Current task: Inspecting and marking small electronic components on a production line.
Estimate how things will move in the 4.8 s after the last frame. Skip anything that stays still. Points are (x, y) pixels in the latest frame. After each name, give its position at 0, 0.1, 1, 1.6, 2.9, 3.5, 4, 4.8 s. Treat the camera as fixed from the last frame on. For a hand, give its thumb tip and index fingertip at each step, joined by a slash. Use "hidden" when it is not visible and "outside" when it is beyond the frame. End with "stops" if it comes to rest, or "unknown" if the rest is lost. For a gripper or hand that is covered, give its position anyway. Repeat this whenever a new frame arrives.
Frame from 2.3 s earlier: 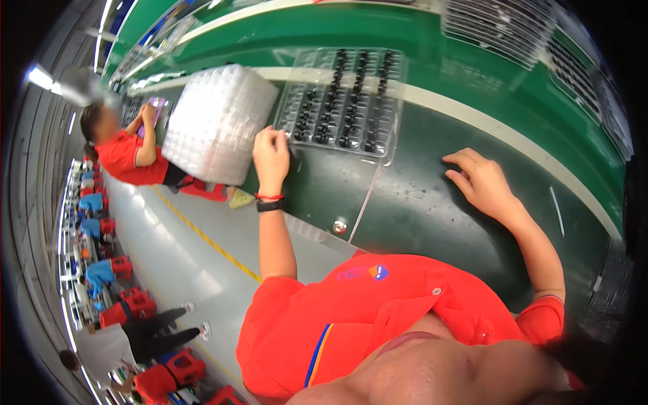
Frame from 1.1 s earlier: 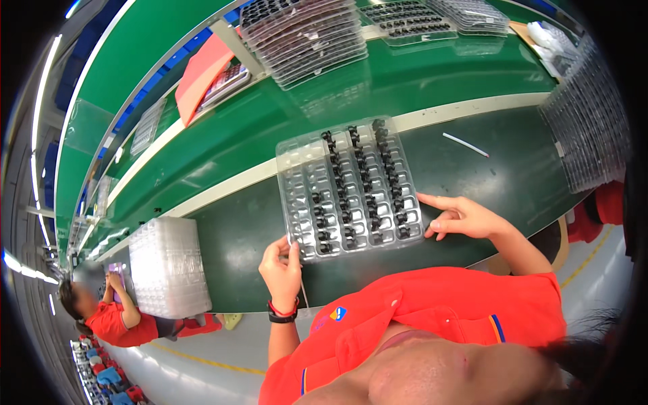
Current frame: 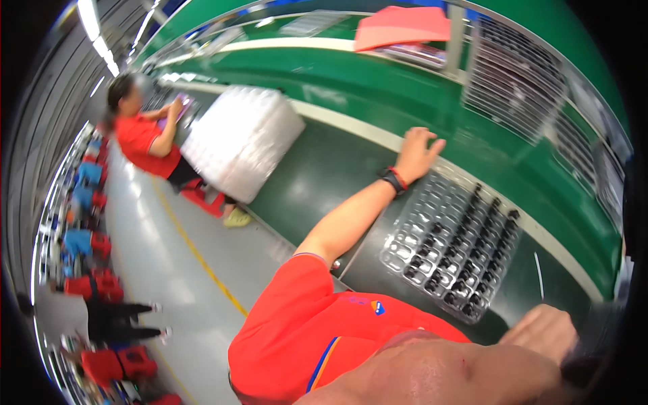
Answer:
thin white marking pen: (539, 275) (539, 275) hidden hidden hidden hidden (541, 262) (543, 255)
left hand: (442, 144)/(433, 136) (439, 145)/(432, 138) (439, 145)/(436, 140) (438, 144)/(438, 143) (437, 147)/(437, 148) (436, 147)/(436, 149) (432, 147)/(430, 149) (430, 147)/(428, 137)
right hand: (536, 362)/(526, 360) (519, 306)/(499, 302) (533, 231)/(530, 233) (538, 235)/(548, 235) (542, 260)/(548, 264) (565, 255)/(562, 251) (558, 256)/(551, 249) (543, 251)/(539, 246)

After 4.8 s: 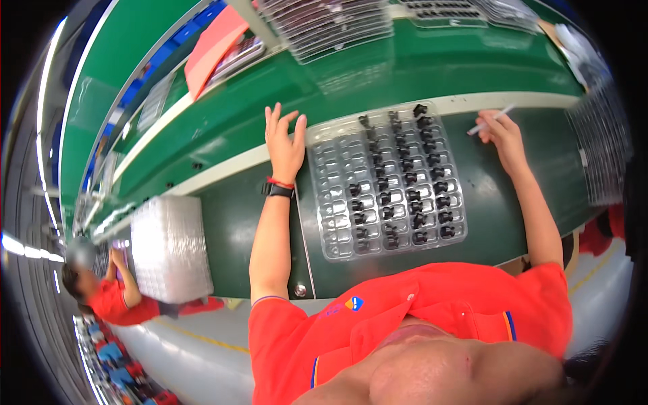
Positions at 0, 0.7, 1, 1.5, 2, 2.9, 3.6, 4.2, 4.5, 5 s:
left hand: (304, 119)/(297, 113) (364, 148)/(350, 110) (378, 157)/(364, 117) (378, 155)/(360, 112) (381, 158)/(368, 116) (365, 120)/(366, 111) (371, 118)/(367, 116) (374, 116)/(369, 114) (370, 122)/(365, 117) (370, 117)/(370, 115)

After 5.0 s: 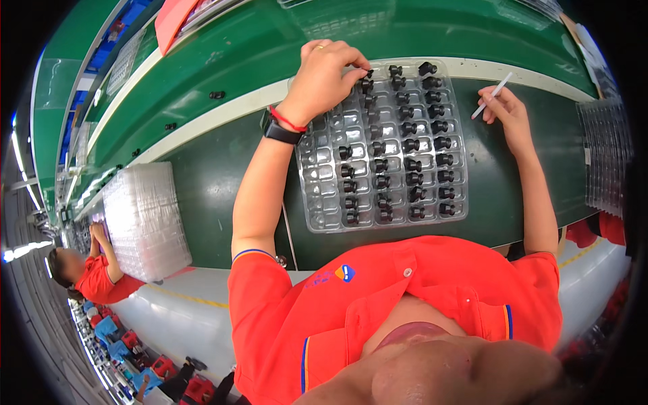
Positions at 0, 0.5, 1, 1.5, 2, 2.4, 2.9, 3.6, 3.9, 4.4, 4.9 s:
thin white marking pen: (492, 95) (491, 95) (495, 89) (467, 131) (450, 161) (442, 167) (440, 171) (436, 168) (462, 162) (449, 163) (448, 161)
small black component: (217, 95) (217, 95) (226, 90) (400, 155) (398, 163) (398, 162) (400, 163) (400, 164) (395, 145) (329, 77) (331, 81)
left hand: (362, 71)/(363, 68) (292, 52)/(291, 41) (229, 89)/(223, 80) (390, 158)/(392, 132) (399, 169)/(393, 151) (399, 168)/(391, 154) (401, 169)/(394, 154) (401, 168)/(394, 155) (391, 151)/(389, 133) (332, 80)/(331, 73) (227, 88)/(222, 72)
right hand: (487, 95)/(481, 93) (487, 94)/(480, 91) (495, 86)/(485, 83) (453, 134)/(451, 125) (427, 161)/(425, 153) (415, 169)/(418, 161) (414, 170)/(416, 162) (412, 167)/(412, 160) (434, 160)/(435, 154) (426, 165)/(427, 161) (425, 165)/(425, 160)

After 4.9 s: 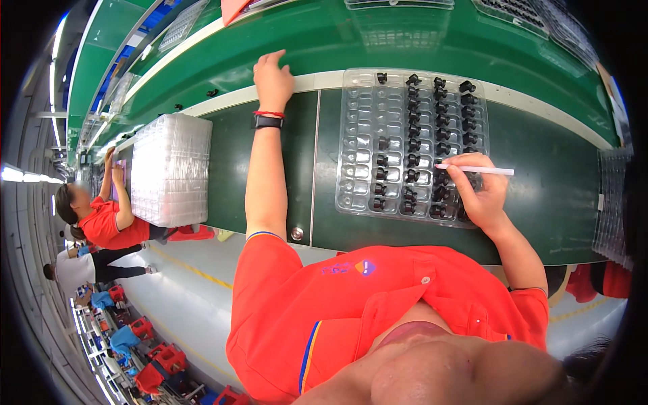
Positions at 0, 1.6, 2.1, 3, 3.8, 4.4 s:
small black component: hidden (437, 157) (436, 154) (388, 90) stops
small black component: (212, 93) (212, 93) (212, 93) (212, 93) (306, 54) (439, 155)
left hand: (285, 67)/(284, 51) (436, 167)/(432, 154) (435, 160)/(431, 146) (372, 80)/(377, 70) (303, 59)/(298, 50) (431, 164)/(429, 151)

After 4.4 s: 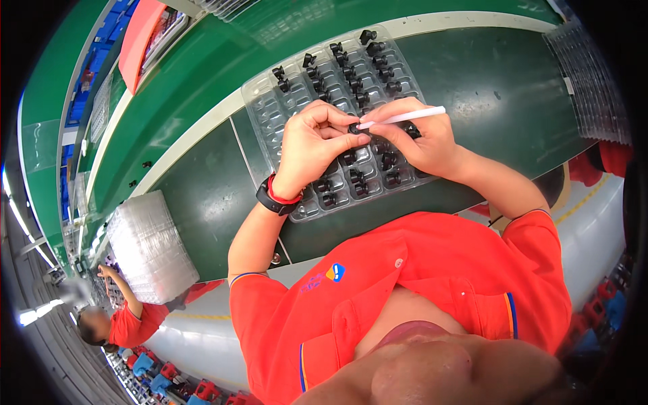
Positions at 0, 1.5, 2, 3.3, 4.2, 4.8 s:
thin white marking pen: (401, 117) (405, 121) (405, 121) (373, 117) (405, 114) (403, 120)
small black component: (356, 129) (276, 90) (281, 98) (287, 100) stops
small black component: (147, 164) (147, 164) (147, 164) hidden (364, 130) (362, 132)
left hand: (363, 135)/(355, 123) (282, 97)/(276, 85) (291, 102)/(291, 88) (168, 121)/(162, 116) (368, 139)/(363, 126) (371, 139)/(363, 127)
right hand: (379, 126)/(377, 118) (383, 130)/(383, 123) (386, 129)/(382, 124) (360, 140)/(363, 133) (380, 125)/(380, 117) (380, 129)/(377, 124)

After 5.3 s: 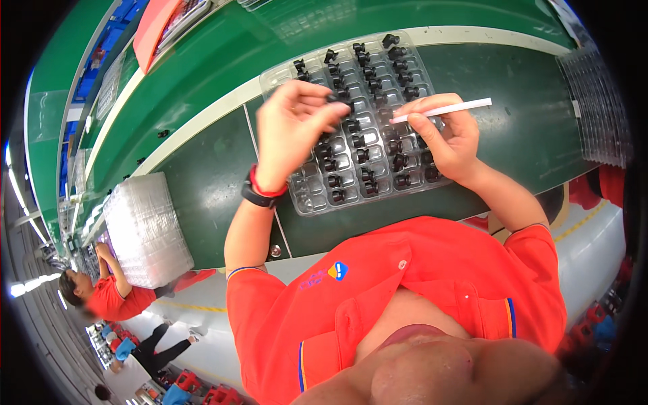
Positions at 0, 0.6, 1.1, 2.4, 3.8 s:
thin white marking pen: (440, 111) (430, 113) (430, 114) (423, 118) (417, 127)
small black component: (335, 98) (310, 103) stops
small black component: (163, 134) (163, 134) hidden (293, 111) (377, 138)
left hand: (341, 108)/(330, 93) (320, 105)/(316, 96) (189, 101)/(169, 96) (308, 107)/(303, 100) (378, 147)/(371, 134)
right hand: (414, 118)/(416, 110) (410, 122)/(407, 115) (411, 123)/(409, 116) (401, 129)/(402, 122) (393, 137)/(389, 130)

